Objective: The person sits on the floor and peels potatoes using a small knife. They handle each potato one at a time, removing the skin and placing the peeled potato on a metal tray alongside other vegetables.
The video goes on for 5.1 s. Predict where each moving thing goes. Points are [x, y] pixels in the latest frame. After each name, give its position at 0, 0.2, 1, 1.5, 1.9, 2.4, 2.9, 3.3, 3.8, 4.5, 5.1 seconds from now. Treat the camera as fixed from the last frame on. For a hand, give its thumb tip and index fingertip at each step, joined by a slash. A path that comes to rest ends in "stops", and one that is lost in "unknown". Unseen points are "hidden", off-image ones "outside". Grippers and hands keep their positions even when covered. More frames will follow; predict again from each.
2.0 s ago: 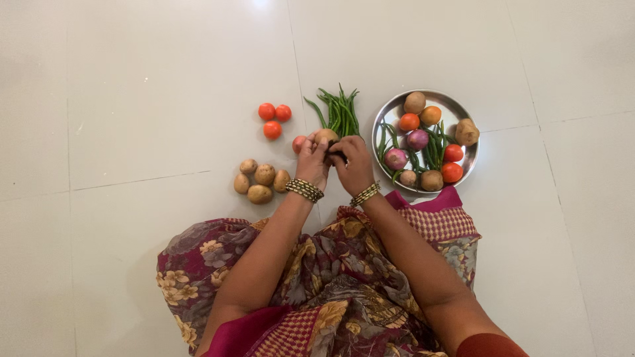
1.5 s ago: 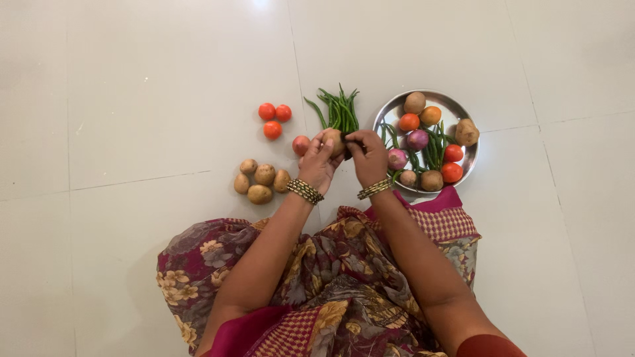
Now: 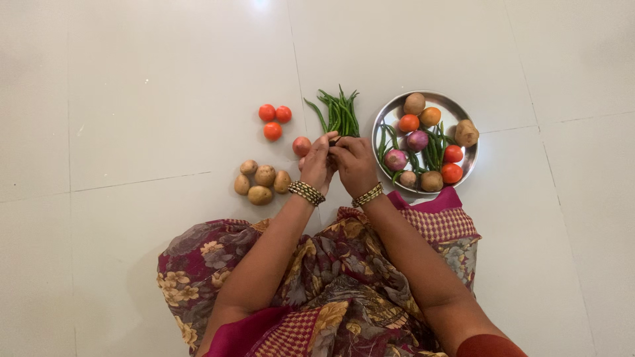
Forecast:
brown potato: [332, 144] [336, 152] [335, 146] [331, 144] [324, 141] [337, 153] [339, 147] [345, 152] [352, 158] [368, 172] [348, 165]
small black cloth: [332, 145] [339, 139] [350, 138] [340, 145] [326, 150] [337, 140] [344, 131] [340, 145] [366, 147] [398, 153] [365, 158]
left hand: [323, 138]/[336, 133] [333, 142]/[342, 137] [334, 146]/[332, 133] [330, 146]/[328, 133] [317, 140]/[318, 131] [339, 152]/[337, 137] [336, 149]/[334, 135] [330, 147]/[333, 138] [347, 156]/[350, 142] [381, 148]/[381, 155] [362, 156]/[366, 153]
right hand: [335, 153]/[332, 148] [343, 147]/[341, 142] [350, 141]/[348, 140] [342, 150]/[345, 144] [331, 159]/[328, 150] [347, 143]/[345, 138] [352, 138]/[350, 135] [339, 153]/[342, 147] [378, 141]/[373, 141] [411, 154]/[407, 143] [369, 155]/[371, 133]

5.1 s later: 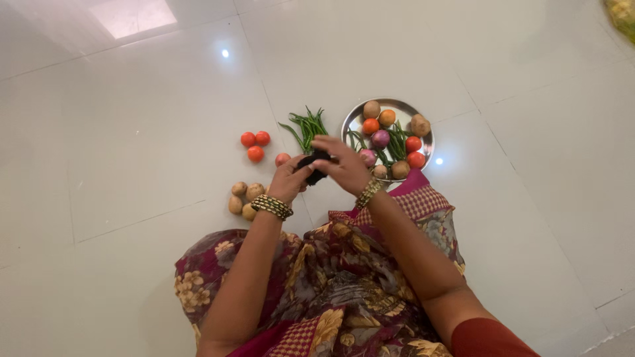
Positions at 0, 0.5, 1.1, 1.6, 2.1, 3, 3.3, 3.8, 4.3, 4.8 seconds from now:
brown potato: [301, 176] [288, 173] [287, 179] [296, 176] [293, 175] [287, 173] [284, 174] [278, 168] [282, 172] [288, 173]
small black cloth: [314, 167] [303, 164] [292, 165] [307, 152] [280, 171] [292, 159] [292, 164] [279, 176] [291, 165] [285, 166]
left hand: [311, 165]/[315, 162] [283, 163]/[288, 157] [282, 163]/[286, 164] [295, 168]/[295, 162] [267, 161]/[278, 158] [285, 166]/[282, 160] [276, 163]/[278, 159] [270, 160]/[272, 155] [276, 161]/[279, 156] [276, 162]/[278, 155]
right hand: [315, 164]/[313, 142] [310, 157]/[307, 147] [289, 174]/[289, 159] [309, 155]/[310, 150] [283, 178]/[279, 176] [293, 159]/[295, 157] [290, 166]/[294, 162] [281, 178]/[282, 177] [291, 167]/[289, 160] [289, 170]/[288, 164]

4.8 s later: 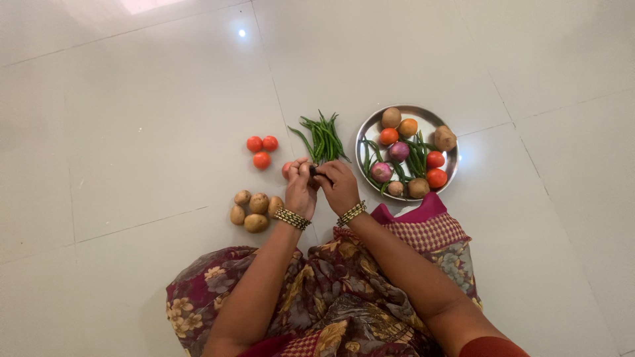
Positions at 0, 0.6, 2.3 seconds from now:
small black cloth: [315, 172] [325, 162] [320, 185]
left hand: [304, 166]/[305, 158] [320, 172]/[319, 161] [310, 167]/[313, 169]
right hand: [318, 176]/[318, 170] [329, 165]/[329, 161] [522, 325]/[533, 309]

